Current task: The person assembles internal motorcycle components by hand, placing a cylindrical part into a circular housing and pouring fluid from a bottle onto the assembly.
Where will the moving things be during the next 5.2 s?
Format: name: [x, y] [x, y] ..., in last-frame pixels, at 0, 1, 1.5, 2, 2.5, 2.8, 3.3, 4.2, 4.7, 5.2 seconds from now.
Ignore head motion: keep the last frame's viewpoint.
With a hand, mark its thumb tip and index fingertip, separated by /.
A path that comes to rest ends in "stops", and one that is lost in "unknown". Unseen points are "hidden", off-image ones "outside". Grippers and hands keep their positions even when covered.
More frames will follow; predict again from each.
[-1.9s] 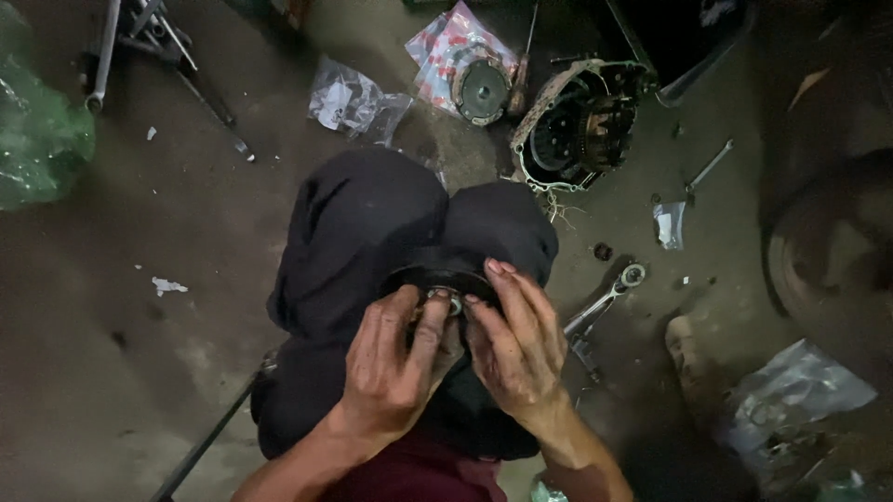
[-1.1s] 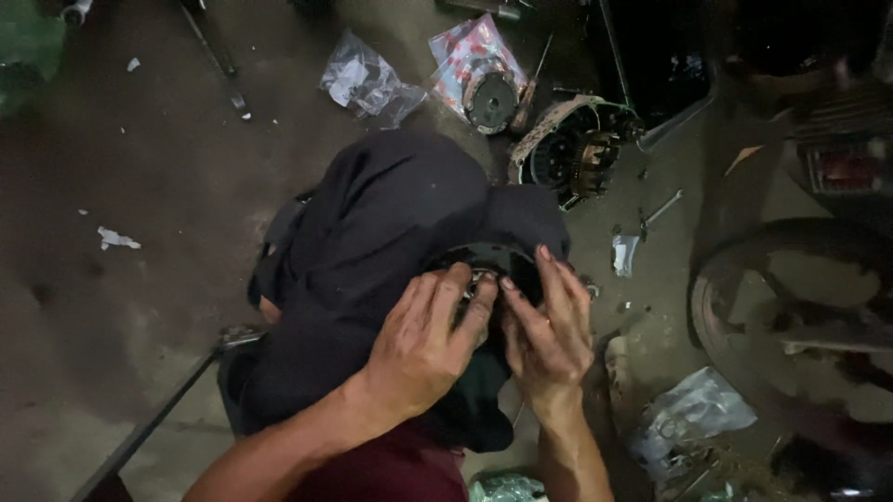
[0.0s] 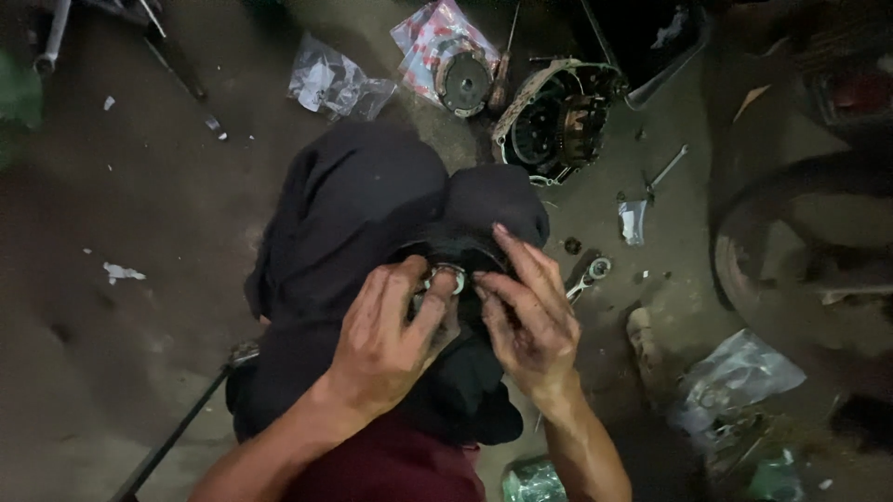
left hand: [442, 294]/[448, 276] [441, 288]/[445, 267] [440, 285]/[446, 269] [436, 284]/[449, 266] [438, 285]/[449, 267] [438, 285]/[447, 267] [439, 288]/[443, 273] [436, 292]/[443, 272] [435, 295]/[439, 269] [407, 282]/[386, 228]
right hand: [482, 286]/[476, 278] [474, 288]/[472, 267] [477, 286]/[468, 267] [479, 285]/[473, 262] [474, 275]/[464, 257] [470, 277]/[467, 256] [464, 267]/[455, 262] [464, 270]/[458, 260] [463, 279]/[471, 264] [494, 291]/[508, 261]

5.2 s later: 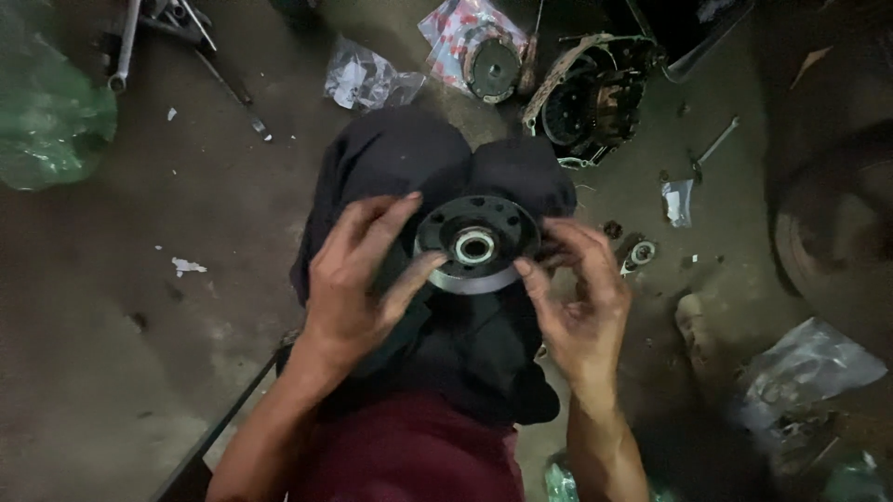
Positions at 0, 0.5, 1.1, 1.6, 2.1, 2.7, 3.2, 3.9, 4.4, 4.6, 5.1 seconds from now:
round black clutch drum: [476, 245] [525, 293] [575, 343] [576, 347] [569, 345] [529, 283] [523, 294] [506, 289] [473, 306] [506, 289] [517, 302]
left hand: [440, 250]/[418, 196] [487, 280]/[492, 227] [511, 343]/[512, 278] [509, 358]/[510, 306] [493, 341]/[490, 283] [462, 301]/[442, 248] [508, 306]/[487, 246] [469, 285]/[442, 233] [475, 302]/[462, 275] [485, 298]/[462, 241] [523, 323]/[493, 273]
right hand: [525, 257]/[538, 226] [575, 268]/[576, 246] [633, 321]/[645, 293] [630, 326]/[648, 304] [636, 332]/[649, 303] [583, 331]/[574, 254] [542, 313]/[570, 258] [549, 323]/[565, 265] [525, 378]/[552, 287] [552, 319]/[565, 261] [544, 318]/[566, 268]

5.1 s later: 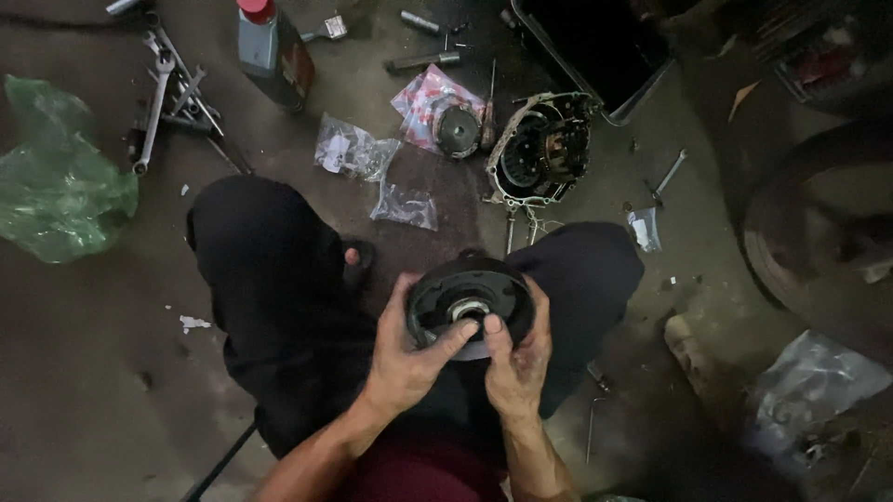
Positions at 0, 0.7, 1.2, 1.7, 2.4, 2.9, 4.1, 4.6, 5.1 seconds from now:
round black clutch drum: [469, 310] [470, 313] [466, 312] [455, 310] [439, 305] [447, 308] [320, 248] [396, 249] [398, 266]
clutch shoe plate assembly: [456, 128] [456, 128] [456, 128] [456, 128] [456, 128] [456, 128] [443, 119] [392, 258] hidden
left hand: [472, 325]/[447, 287] [464, 332]/[448, 287] [462, 323]/[446, 291] [448, 325]/[434, 288] [437, 321]/[420, 287] [437, 321]/[430, 286] [260, 260]/[302, 226] [346, 252]/[408, 215] [360, 281]/[406, 229]
right hand: [491, 320]/[512, 278] [484, 331]/[509, 281] [478, 328]/[508, 283] [476, 329]/[502, 276] [450, 309]/[482, 274] [459, 313]/[488, 275] [438, 148]/[440, 90] [387, 327]/[383, 202] [404, 353]/[445, 245]

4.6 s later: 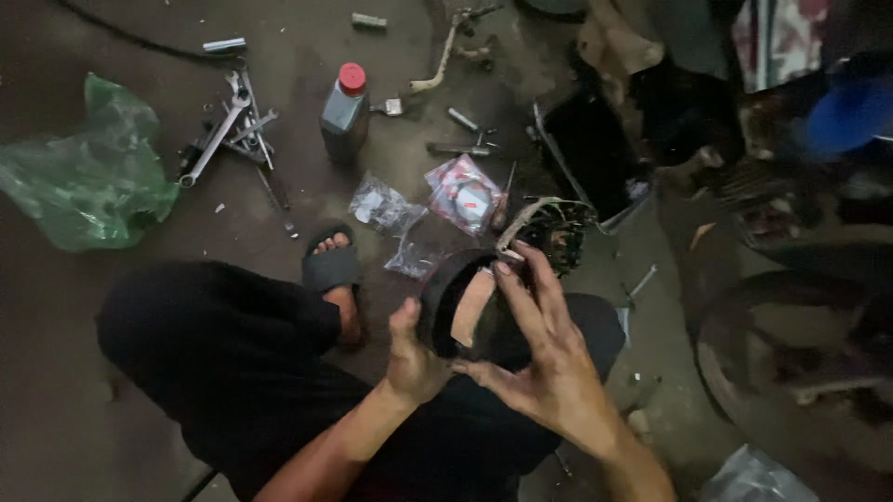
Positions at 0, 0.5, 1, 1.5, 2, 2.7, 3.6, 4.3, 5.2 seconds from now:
round black clutch drum: [453, 304] [466, 318] [591, 329] [687, 444] [831, 138] [687, 146] [680, 163] [699, 160] [707, 153]
left hand: [413, 298]/[466, 277] [434, 325]/[474, 289] [306, 372]/[232, 266] [647, 468]/[643, 383] [789, 110]/[851, 88] [709, 135]/[707, 130] [688, 155]/[694, 148] [700, 153]/[708, 146] [686, 139]/[696, 131]
right hand: [461, 367]/[497, 266] [468, 393]/[520, 307] [614, 383]/[646, 350] [731, 493]/[772, 453] [835, 194]/[880, 185] [653, 185]/[686, 178] [655, 184]/[676, 180] [681, 179]/[701, 175] [702, 170]/[721, 163]

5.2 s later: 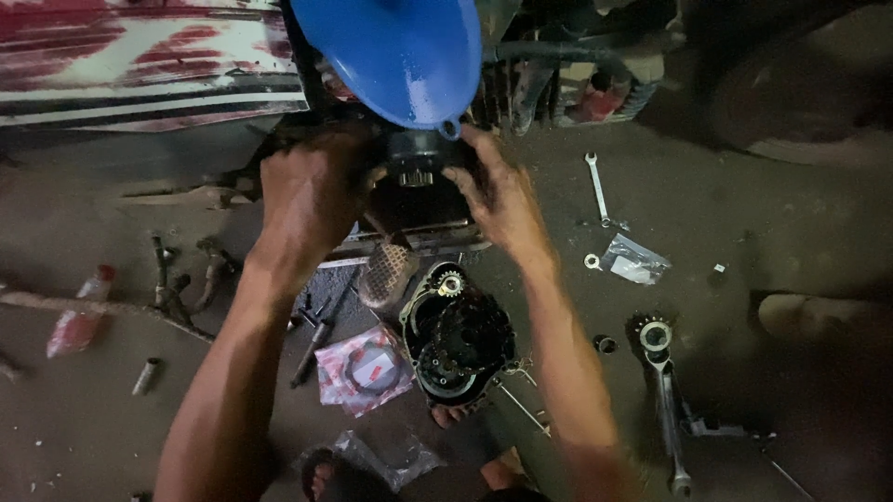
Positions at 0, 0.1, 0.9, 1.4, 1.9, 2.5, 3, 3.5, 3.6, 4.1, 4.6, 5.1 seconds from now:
left hand: [378, 180]/[370, 160] [383, 168]/[373, 154] [377, 160]/[364, 151] [389, 164]/[365, 156] [383, 163]/[376, 137] [383, 155]/[371, 141] [359, 150]/[371, 123] [384, 153]/[364, 151] [386, 154]/[365, 153] [377, 159]/[351, 149] [383, 154]/[371, 140] [386, 155]/[377, 142]
right hand: [441, 176]/[448, 135] [441, 167]/[447, 126] [445, 158]/[465, 119] [440, 162]/[456, 126] [447, 162]/[466, 127] [449, 162]/[473, 132] [459, 166]/[472, 151] [450, 159]/[473, 151] [448, 158]/[468, 153] [421, 157]/[405, 194] [430, 164]/[411, 195] [430, 170]/[402, 177]

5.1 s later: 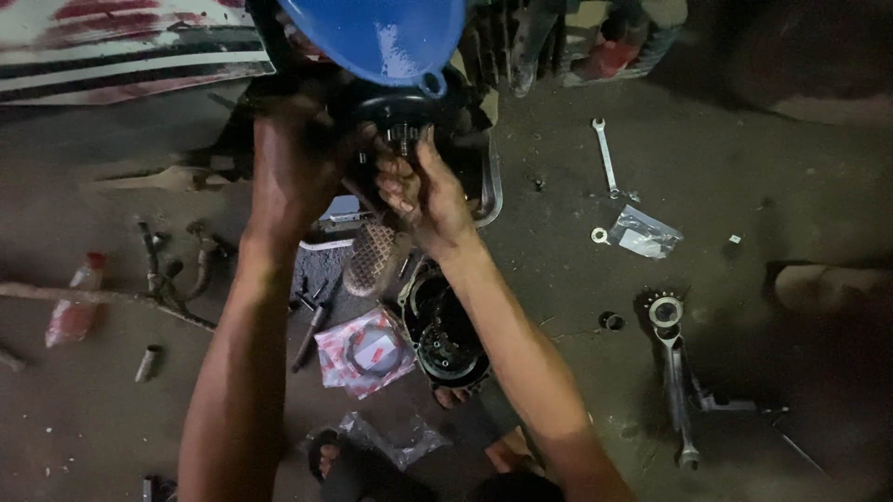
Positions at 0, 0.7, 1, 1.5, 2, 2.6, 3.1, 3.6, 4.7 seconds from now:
left hand: [369, 122]/[358, 108] [363, 111]/[356, 106] [367, 115]/[358, 100] [369, 111]/[363, 103] [346, 117]/[330, 117] [301, 374]/[320, 362] [314, 386]/[330, 373] [313, 389]/[329, 375] [389, 416]/[382, 406]
right hand: [421, 139]/[392, 147] [416, 121]/[384, 160] [414, 121]/[391, 140] [415, 121]/[389, 146] [414, 115]/[390, 145] [423, 123]/[386, 136] [423, 133]/[384, 135] [423, 125]/[387, 131] [479, 307]/[481, 295]

